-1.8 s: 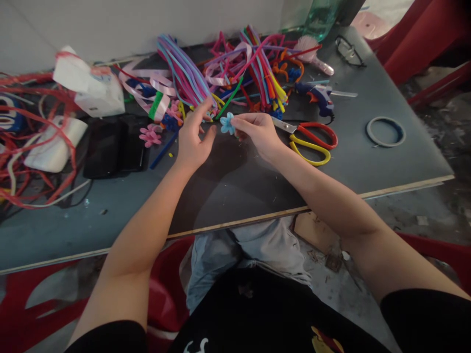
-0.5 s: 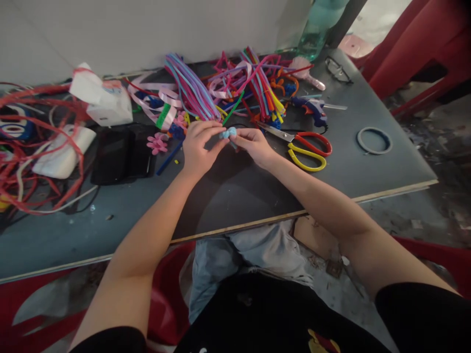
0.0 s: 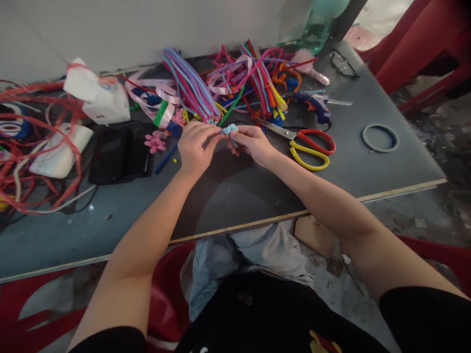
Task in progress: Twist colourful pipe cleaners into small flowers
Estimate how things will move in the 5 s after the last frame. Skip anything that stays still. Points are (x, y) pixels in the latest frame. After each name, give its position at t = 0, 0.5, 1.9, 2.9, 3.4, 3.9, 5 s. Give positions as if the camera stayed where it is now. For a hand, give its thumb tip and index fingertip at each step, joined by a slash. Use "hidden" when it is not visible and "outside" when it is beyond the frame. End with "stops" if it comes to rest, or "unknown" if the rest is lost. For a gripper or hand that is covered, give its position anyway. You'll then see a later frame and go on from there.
light blue pipe-cleaner flower: (230, 129) (232, 128) (233, 132) (220, 125) (204, 123) (221, 132) (225, 137)
left hand: (224, 134)/(222, 133) (229, 138)/(224, 122) (231, 138)/(223, 127) (224, 134)/(222, 122) (219, 132)/(213, 112) (229, 136)/(221, 120) (224, 137)/(223, 133)
right hand: (225, 128)/(227, 140) (224, 131)/(229, 136) (230, 137)/(225, 137) (243, 107)/(231, 123) (236, 118)/(228, 126) (232, 135)/(224, 124) (229, 135)/(223, 135)

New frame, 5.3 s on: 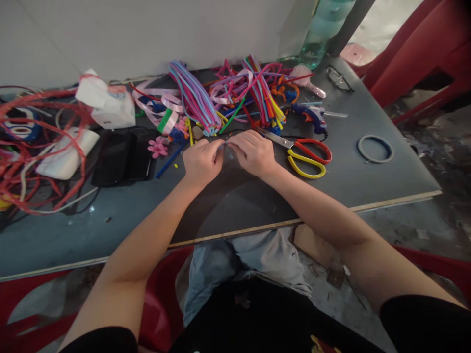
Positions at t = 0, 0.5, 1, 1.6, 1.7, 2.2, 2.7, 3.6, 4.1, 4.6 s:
left hand: (222, 146)/(224, 142) (225, 148)/(226, 146) (228, 144)/(229, 138) (224, 145)/(224, 143) (224, 145)/(223, 145) (223, 142)/(220, 132) (228, 143)/(226, 135) (225, 142)/(221, 131) (225, 141)/(221, 132) (227, 141)/(220, 136)
right hand: (229, 143)/(224, 142) (230, 144)/(228, 148) (228, 144)/(225, 142) (228, 145)/(226, 146) (228, 147)/(226, 147) (227, 144)/(225, 145) (230, 144)/(224, 132) (226, 141)/(228, 147) (227, 138)/(226, 145) (227, 143)/(224, 143)

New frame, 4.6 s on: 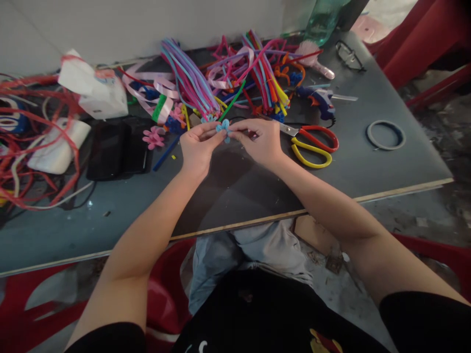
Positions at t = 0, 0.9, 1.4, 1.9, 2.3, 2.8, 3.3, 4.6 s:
light blue pipe-cleaner flower: (224, 126) (221, 131) (227, 130) (220, 134) (218, 131) (222, 150) stops
left hand: (227, 129)/(219, 124) (215, 115)/(221, 122) (234, 137)/(227, 130) (223, 127)/(217, 133) (217, 132)/(221, 134) (202, 129)/(203, 116) (209, 127)/(208, 116) (206, 124)/(204, 114)
right hand: (227, 131)/(224, 131) (225, 135)/(225, 138) (223, 134)/(224, 135) (236, 121)/(229, 122) (235, 124)/(228, 126) (237, 123)/(231, 126) (234, 126)/(228, 128) (233, 128)/(227, 129)

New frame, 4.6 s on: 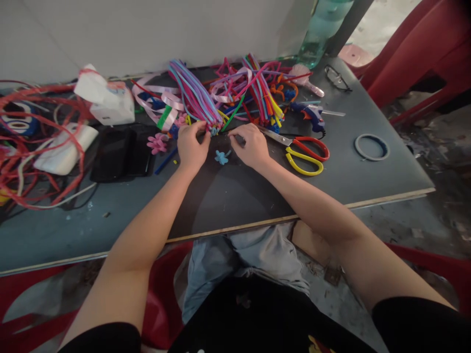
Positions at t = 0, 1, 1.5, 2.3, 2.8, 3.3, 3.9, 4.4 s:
hot pink pipe cleaner: hidden (169, 124) (185, 104) (207, 76) (217, 96) (219, 122) (217, 124) (225, 126)
left hand: (207, 133)/(206, 123) (149, 122)/(136, 120) unknown
right hand: (232, 136)/(226, 138) (201, 118)/(204, 120) (200, 133)/(191, 115) (229, 83)/(217, 90) (222, 111)/(214, 114) (225, 130)/(214, 123) (225, 127)/(222, 129) (229, 130)/(225, 125)

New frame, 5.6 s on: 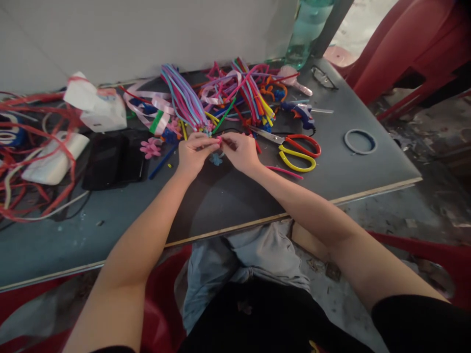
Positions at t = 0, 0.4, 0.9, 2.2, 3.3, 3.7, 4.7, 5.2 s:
left hand: (222, 144)/(217, 139) (219, 141)/(216, 140) (212, 143)/(206, 143) (215, 145)/(220, 143) (217, 145)/(218, 143) (219, 138)/(215, 150) (218, 135)/(213, 144) (217, 135)/(214, 139)
right hand: (220, 141)/(214, 140) (216, 140)/(211, 143) (212, 142)/(212, 144) (220, 152)/(219, 130) (223, 146)/(218, 120) (221, 144)/(208, 132) (220, 142)/(212, 130) (219, 141)/(217, 138)

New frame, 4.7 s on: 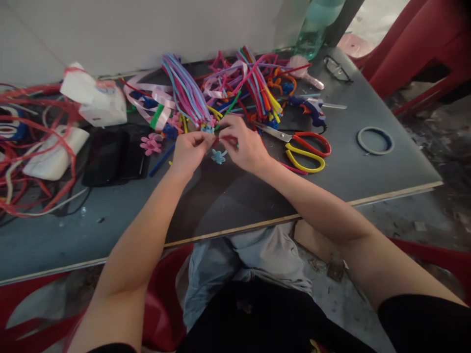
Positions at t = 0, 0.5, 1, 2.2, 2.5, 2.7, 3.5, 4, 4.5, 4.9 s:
hot pink pipe cleaner: (219, 137) (217, 134) (213, 135) (219, 133) (215, 130) (214, 129) (221, 135) (218, 133) (220, 139) (227, 158)
left hand: (220, 132)/(215, 142) (219, 132)/(216, 136) (219, 133)/(213, 138) (220, 133)/(221, 137) (218, 131)/(218, 135) (216, 129)/(217, 137) (224, 134)/(217, 137) (219, 129)/(219, 138) (212, 132)/(207, 129) (219, 147)/(218, 145)
right hand: (222, 139)/(213, 127) (221, 138)/(219, 135) (226, 139)/(217, 134) (219, 131)/(217, 132) (215, 133)/(216, 136) (215, 134)/(216, 135) (219, 127)/(219, 136) (212, 134)/(219, 137) (213, 137)/(223, 148) (221, 159)/(224, 161)

